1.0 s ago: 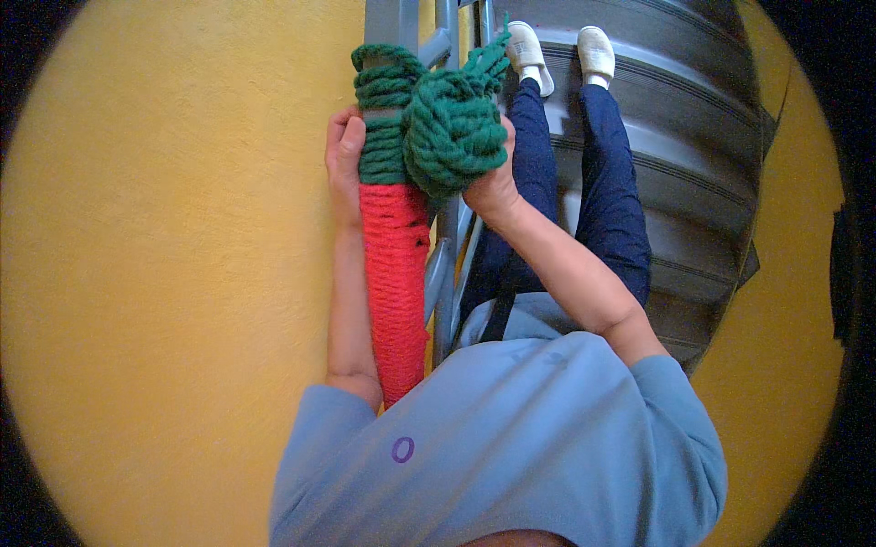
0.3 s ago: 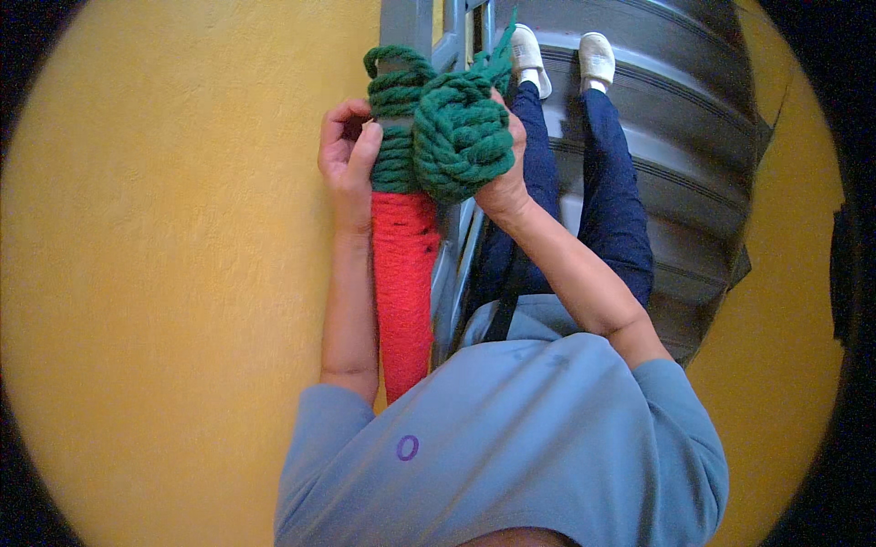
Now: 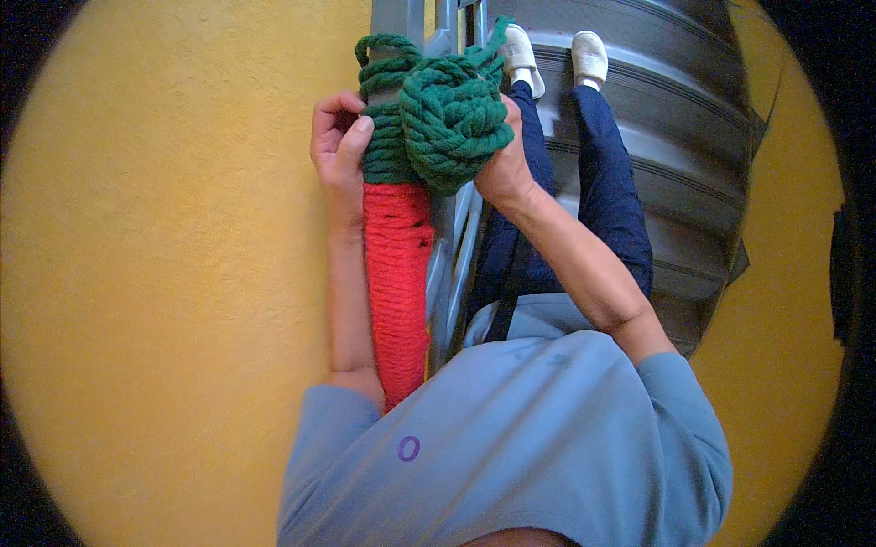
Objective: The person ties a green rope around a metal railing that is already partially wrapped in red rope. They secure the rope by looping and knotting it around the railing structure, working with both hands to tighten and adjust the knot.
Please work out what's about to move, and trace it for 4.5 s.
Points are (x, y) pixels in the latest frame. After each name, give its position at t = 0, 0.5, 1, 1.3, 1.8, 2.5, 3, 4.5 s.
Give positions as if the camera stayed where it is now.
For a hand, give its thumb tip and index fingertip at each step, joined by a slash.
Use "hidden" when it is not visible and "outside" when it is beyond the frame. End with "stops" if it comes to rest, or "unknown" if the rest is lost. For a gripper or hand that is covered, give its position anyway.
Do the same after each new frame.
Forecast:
green rope bundle: (454, 123) (573, 91) (626, 57) (591, 53) (476, 12) (597, 57) (597, 112) (600, 33)
left hand: (366, 120)/(359, 104) (375, 98)/(386, 97) (381, 55)/(461, 64) (413, 80)/(422, 85) (428, 82)/(450, 78) (442, 70)/(444, 79) (453, 100)/(437, 52) (422, 89)/(436, 84)
right hand: (443, 118)/(433, 104) (591, 75)/(540, 60) (659, 48)/(588, 10) (617, 32)/(561, 11) outside (617, 26)/(557, 10) (635, 65)/(569, 59) (624, 5)/outside

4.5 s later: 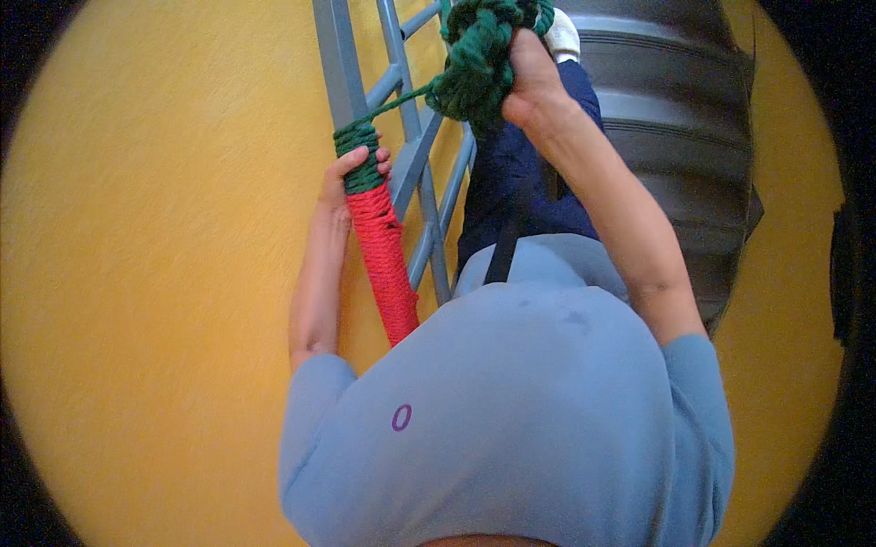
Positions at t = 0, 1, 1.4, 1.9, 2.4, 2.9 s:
green rope bundle: (480, 59) (429, 123) (432, 102) (431, 99) (410, 104) (401, 106)
left hand: (362, 150)/(378, 137) (366, 126)/(350, 132) (356, 114)/(349, 118) (367, 106)/(348, 105) (371, 113)/(366, 113) (359, 132)/(377, 135)
right hand: (496, 21)/(470, 26) (435, 105)/(418, 106) (433, 84)/(418, 83) (430, 91)/(423, 89) (409, 101)/(411, 88) (387, 126)/(388, 114)

